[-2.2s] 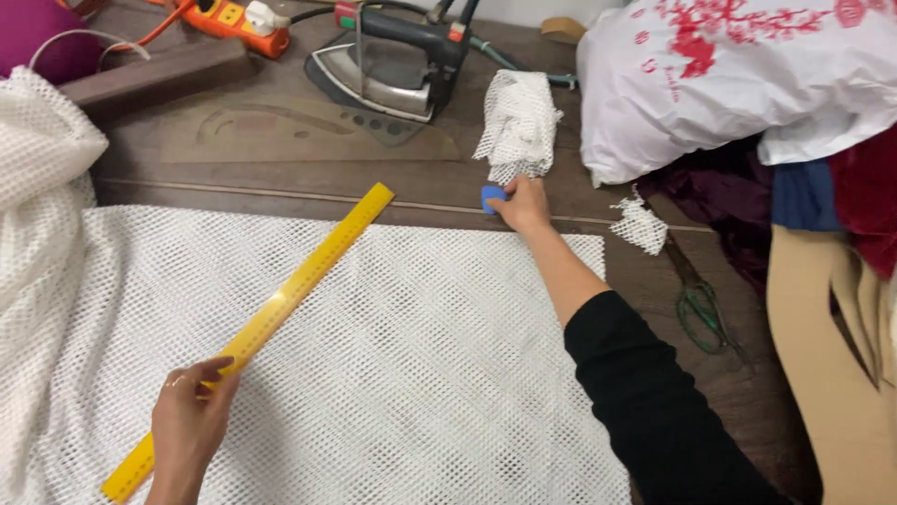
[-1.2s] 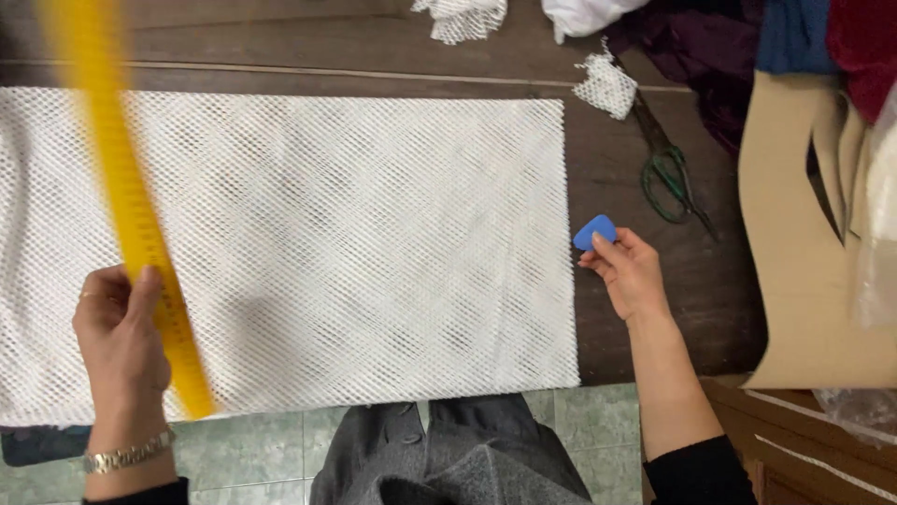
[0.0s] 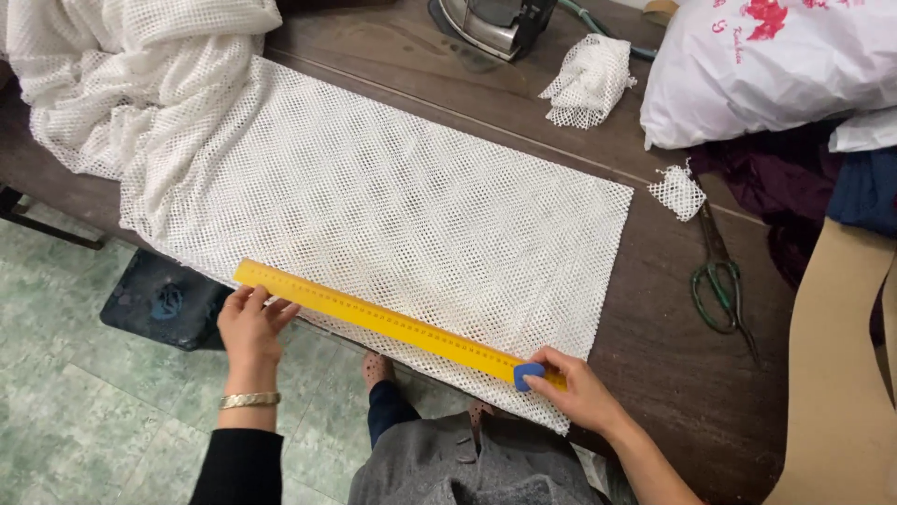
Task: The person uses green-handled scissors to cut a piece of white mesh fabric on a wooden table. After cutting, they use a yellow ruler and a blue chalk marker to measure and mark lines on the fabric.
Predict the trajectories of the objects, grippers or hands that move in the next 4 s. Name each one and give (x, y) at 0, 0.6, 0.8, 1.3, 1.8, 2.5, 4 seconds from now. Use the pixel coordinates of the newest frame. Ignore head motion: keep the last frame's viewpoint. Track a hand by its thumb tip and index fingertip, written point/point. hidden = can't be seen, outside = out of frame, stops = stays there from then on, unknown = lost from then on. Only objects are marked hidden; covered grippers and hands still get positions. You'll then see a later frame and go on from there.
yellow ruler: (401, 327) (399, 316) (397, 317) (379, 329) (386, 331) (390, 334) (396, 339)
blue chalk marker: (530, 376) (578, 362) (581, 374) (585, 408) (591, 415) (594, 417) (597, 422)
left hand: (265, 286)/(258, 286) (250, 272)/(239, 259) (240, 266)/(240, 262) (240, 271)/(240, 269) (253, 274)/(250, 272) (254, 276)/(251, 276) (260, 276)/(254, 283)
right hand: (525, 383)/(525, 381) (575, 362)/(575, 363) (579, 374)/(578, 376) (581, 405)/(583, 406) (590, 410)/(591, 411) (592, 413)/(593, 413) (596, 418)/(596, 420)

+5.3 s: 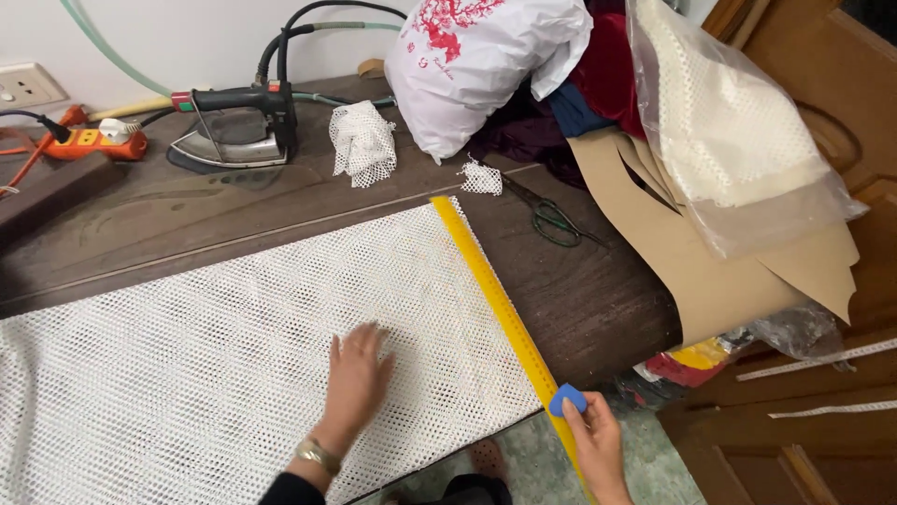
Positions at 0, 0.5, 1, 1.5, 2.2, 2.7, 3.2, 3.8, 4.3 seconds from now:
yellow ruler: (513, 328) (498, 316) (506, 315) (506, 315) (458, 299) (356, 465) (381, 454) (388, 463) (388, 464)
blue chalk marker: (568, 401) (539, 379) (591, 403) (587, 410) (583, 405) (528, 400) (573, 365) (578, 371) (581, 370)
left hand: (395, 357)/(389, 332) (406, 377)/(401, 349) (405, 382)/(402, 353) (411, 380)/(404, 355) (295, 371)/(273, 350) (177, 501)/(142, 499) outside outside outside
right hand: (567, 404)/(567, 403) (537, 380)/(538, 387) (589, 404)/(594, 402) (584, 411)/(587, 411) (582, 403)/(587, 403) (520, 403)/(517, 403) (568, 360)/(570, 368) (573, 365)/(574, 369) (578, 365)/(579, 369)

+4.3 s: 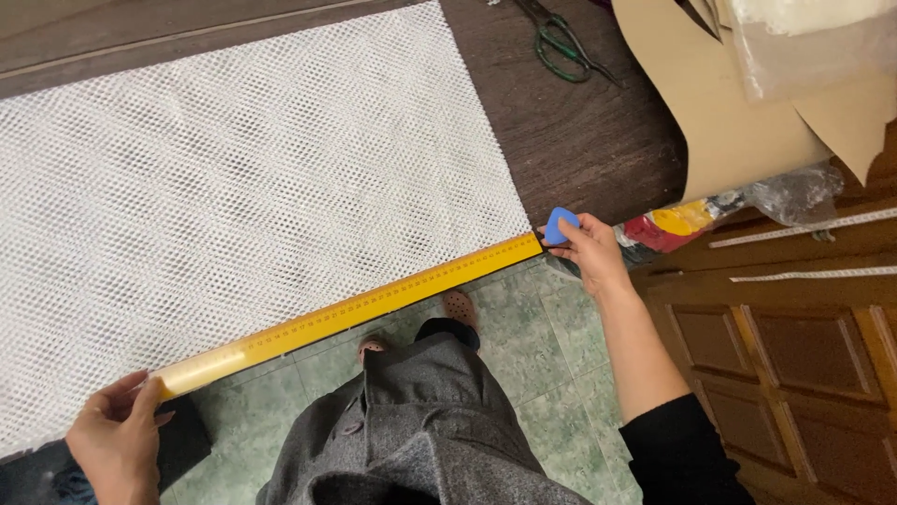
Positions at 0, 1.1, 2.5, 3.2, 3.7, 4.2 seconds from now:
yellow ruler: (353, 311) (339, 313) (351, 314) (357, 313) (346, 315) (333, 241)
blue chalk marker: (562, 226) (145, 375) (511, 244) (509, 248) (508, 246) (526, 165)
left hand: (154, 377)/(147, 376) (259, 377)/(230, 359) (162, 393)/(162, 396) (168, 384)/(169, 393) (161, 382)/(156, 389) (114, 311)/(109, 303)
right hand: (560, 220)/(560, 225) (154, 368)/(144, 376) (509, 252)/(515, 247) (506, 254)/(512, 249) (506, 254)/(510, 245) (523, 166)/(525, 166)

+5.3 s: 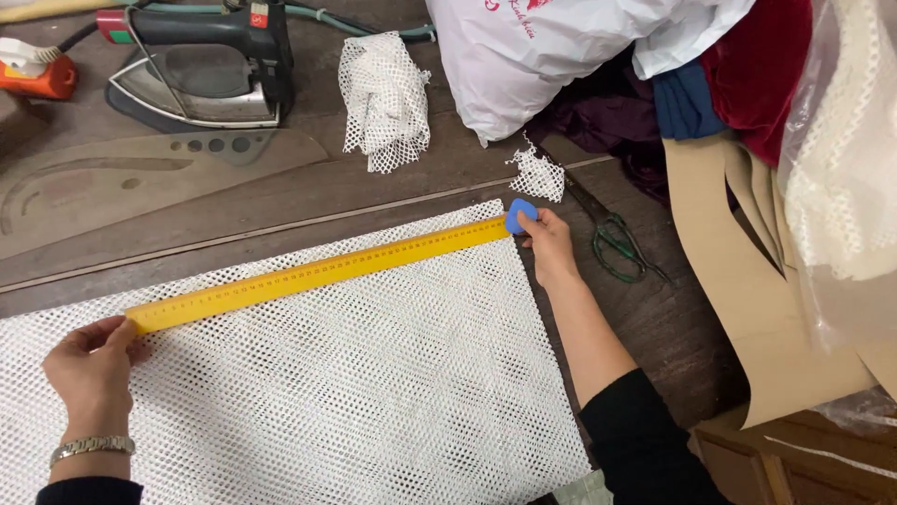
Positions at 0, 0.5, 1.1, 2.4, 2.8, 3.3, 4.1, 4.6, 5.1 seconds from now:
yellow ruler: (322, 272) (328, 270) (340, 268) (284, 291) (289, 288) (331, 280) (353, 367) (274, 492) (271, 322)
blue chalk marker: (521, 217) (527, 219) (540, 206) (120, 326) (127, 297) (438, 230) (510, 307) (344, 439) (351, 287)
left hand: (133, 321)/(126, 323) (145, 323)/(140, 323) (168, 322)/(154, 314) (199, 349)/(196, 315) (199, 349)/(195, 314) (208, 329)/(198, 320) (210, 464)/(186, 467) outside (102, 455)/(59, 433)
right hand: (519, 214)/(523, 220) (523, 216)/(529, 220) (537, 203)/(544, 206) (126, 320)/(115, 331) (118, 286)/(121, 289) (434, 241)/(439, 221) (511, 313)/(513, 303) (342, 446)/(334, 442) (347, 291)/(349, 287)

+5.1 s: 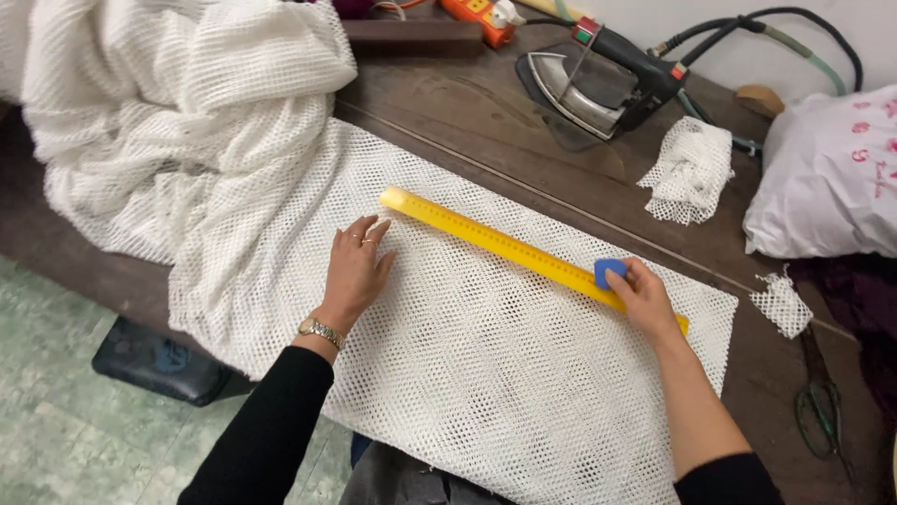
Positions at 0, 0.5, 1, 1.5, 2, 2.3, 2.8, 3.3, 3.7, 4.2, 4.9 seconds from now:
yellow ruler: (530, 257) (505, 241) (508, 246) (516, 251) (518, 243) (518, 244) (520, 245) (520, 244) (520, 244) (519, 245) (509, 224)
blue chalk marker: (610, 274) (651, 282) (670, 313) (677, 315) (685, 311) (684, 315) (686, 317) (685, 318) (686, 319) (685, 322) (400, 151)
left hand: (393, 255)/(388, 224) (381, 203)/(382, 194) (377, 199)/(370, 195) (374, 205)/(372, 207) (381, 190)/(374, 193) (384, 191)/(376, 190) (386, 188)/(378, 188) (388, 188)/(378, 189) (387, 190)/(378, 189) (387, 190)/(378, 189) (416, 213)/(422, 201)
right hand: (605, 274)/(606, 273) (649, 283)/(653, 284) (671, 306)/(670, 311) (678, 313)/(679, 319) (685, 307)/(684, 317) (683, 310)/(682, 320) (685, 314)/(685, 324) (684, 314)/(684, 322) (684, 316)/(686, 323) (685, 318)/(684, 326) (402, 153)/(397, 146)

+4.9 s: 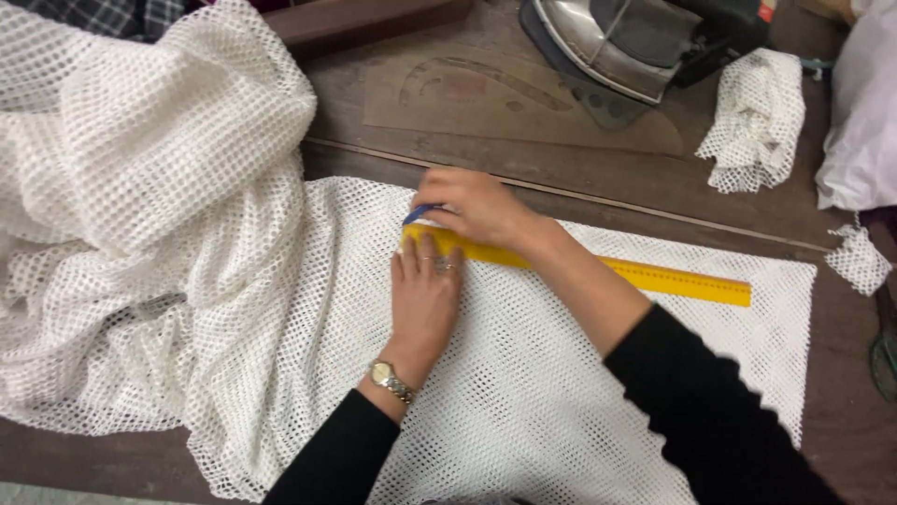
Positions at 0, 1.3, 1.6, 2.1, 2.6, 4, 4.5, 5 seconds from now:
yellow ruler: (575, 267) (571, 270) (571, 264) (573, 272) (568, 348) outside outside outside
blue chalk marker: (421, 213) (622, 211) (764, 287) (767, 307) (777, 378) outside outside outside
left hand: (454, 273)/(454, 252) (432, 270)/(442, 257) (413, 243)/(402, 235) (409, 246)/(398, 247) (378, 315)/(371, 326) outside outside outside
right hand: (423, 215)/(414, 208) (617, 218)/(626, 203) (757, 286)/(760, 296) (760, 304)/(762, 316) (776, 381)/(772, 378) outside outside outside

